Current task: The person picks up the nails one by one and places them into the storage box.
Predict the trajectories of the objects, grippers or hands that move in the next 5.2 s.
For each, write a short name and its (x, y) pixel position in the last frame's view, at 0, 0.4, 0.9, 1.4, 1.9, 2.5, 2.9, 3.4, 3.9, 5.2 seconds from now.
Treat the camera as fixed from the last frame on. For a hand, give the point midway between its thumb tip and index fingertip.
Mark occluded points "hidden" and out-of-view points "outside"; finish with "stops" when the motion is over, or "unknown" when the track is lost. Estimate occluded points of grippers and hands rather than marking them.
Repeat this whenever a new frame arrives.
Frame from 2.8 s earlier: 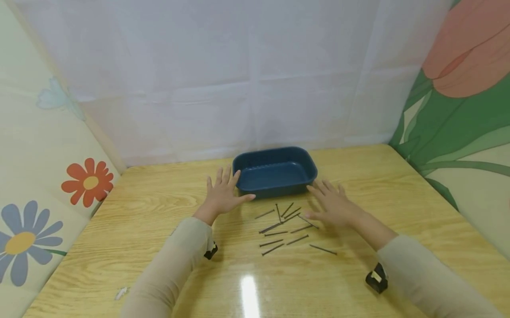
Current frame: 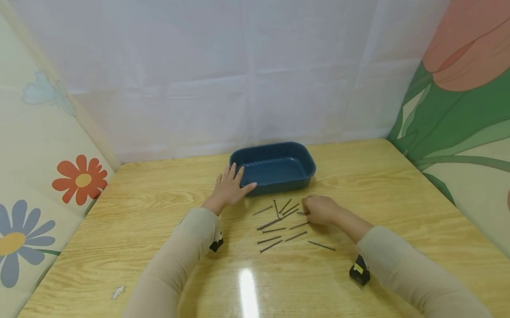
dark metal nail: (304, 214) (302, 209) (302, 194) (299, 182) (295, 175) (293, 168) (290, 165) (288, 165) (286, 169) (286, 178)
right hand: (314, 216) (312, 213) (307, 196) (304, 184) (299, 178) (297, 170) (295, 166) (292, 166) (291, 170) (290, 176)

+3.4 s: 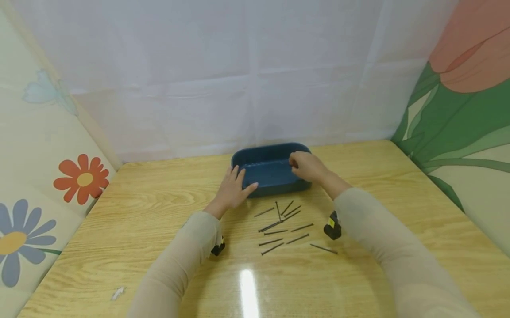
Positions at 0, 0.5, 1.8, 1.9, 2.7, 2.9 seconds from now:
dark metal nail: (291, 166) (288, 170) (288, 179) stops
right hand: (295, 167) (293, 172) (292, 178) stops

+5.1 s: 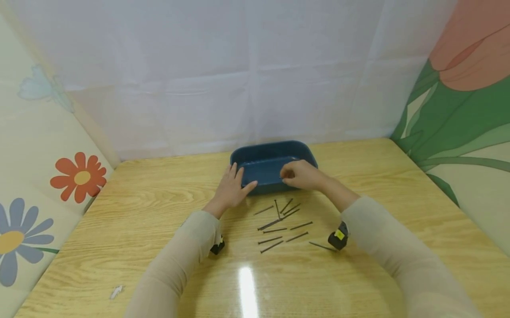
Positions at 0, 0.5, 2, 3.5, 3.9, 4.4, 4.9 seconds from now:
dark metal nail: (301, 226) (301, 226) (301, 226) (299, 226) (297, 222) (297, 211) (296, 200)
right hand: (286, 180) (289, 190) (301, 215) (309, 228) (306, 225) (303, 215) (300, 204)

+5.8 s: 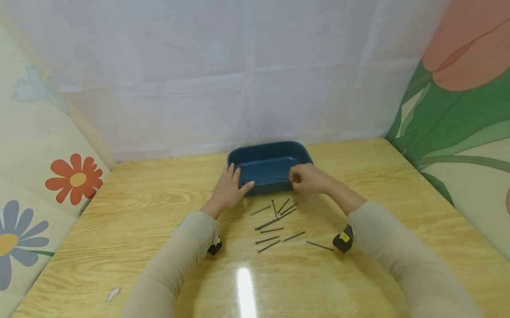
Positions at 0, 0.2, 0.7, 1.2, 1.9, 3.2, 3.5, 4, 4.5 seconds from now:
dark metal nail: (292, 182) (291, 179) (290, 172) (288, 168) (286, 170) (284, 174) stops
right hand: (297, 185) (297, 181) (296, 175) (294, 170) (290, 171) stops

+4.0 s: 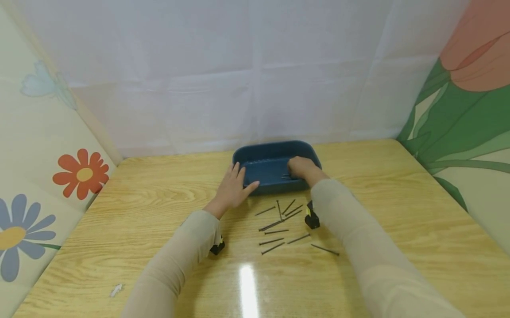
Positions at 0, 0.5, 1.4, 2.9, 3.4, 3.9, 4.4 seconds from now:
right hand: (296, 174) (297, 175) (288, 172) (302, 200) (309, 219) (317, 238) (326, 246)

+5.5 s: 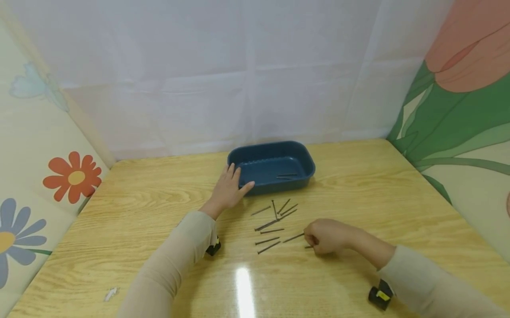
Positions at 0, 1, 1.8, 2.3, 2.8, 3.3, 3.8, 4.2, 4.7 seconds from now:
dark metal nail: (314, 246) (302, 209) (293, 185) (293, 172) (289, 163) (287, 165) (286, 169) (285, 170) (284, 172)
right hand: (323, 249) (304, 212) (297, 189) (298, 175) (293, 165) (290, 165) stops

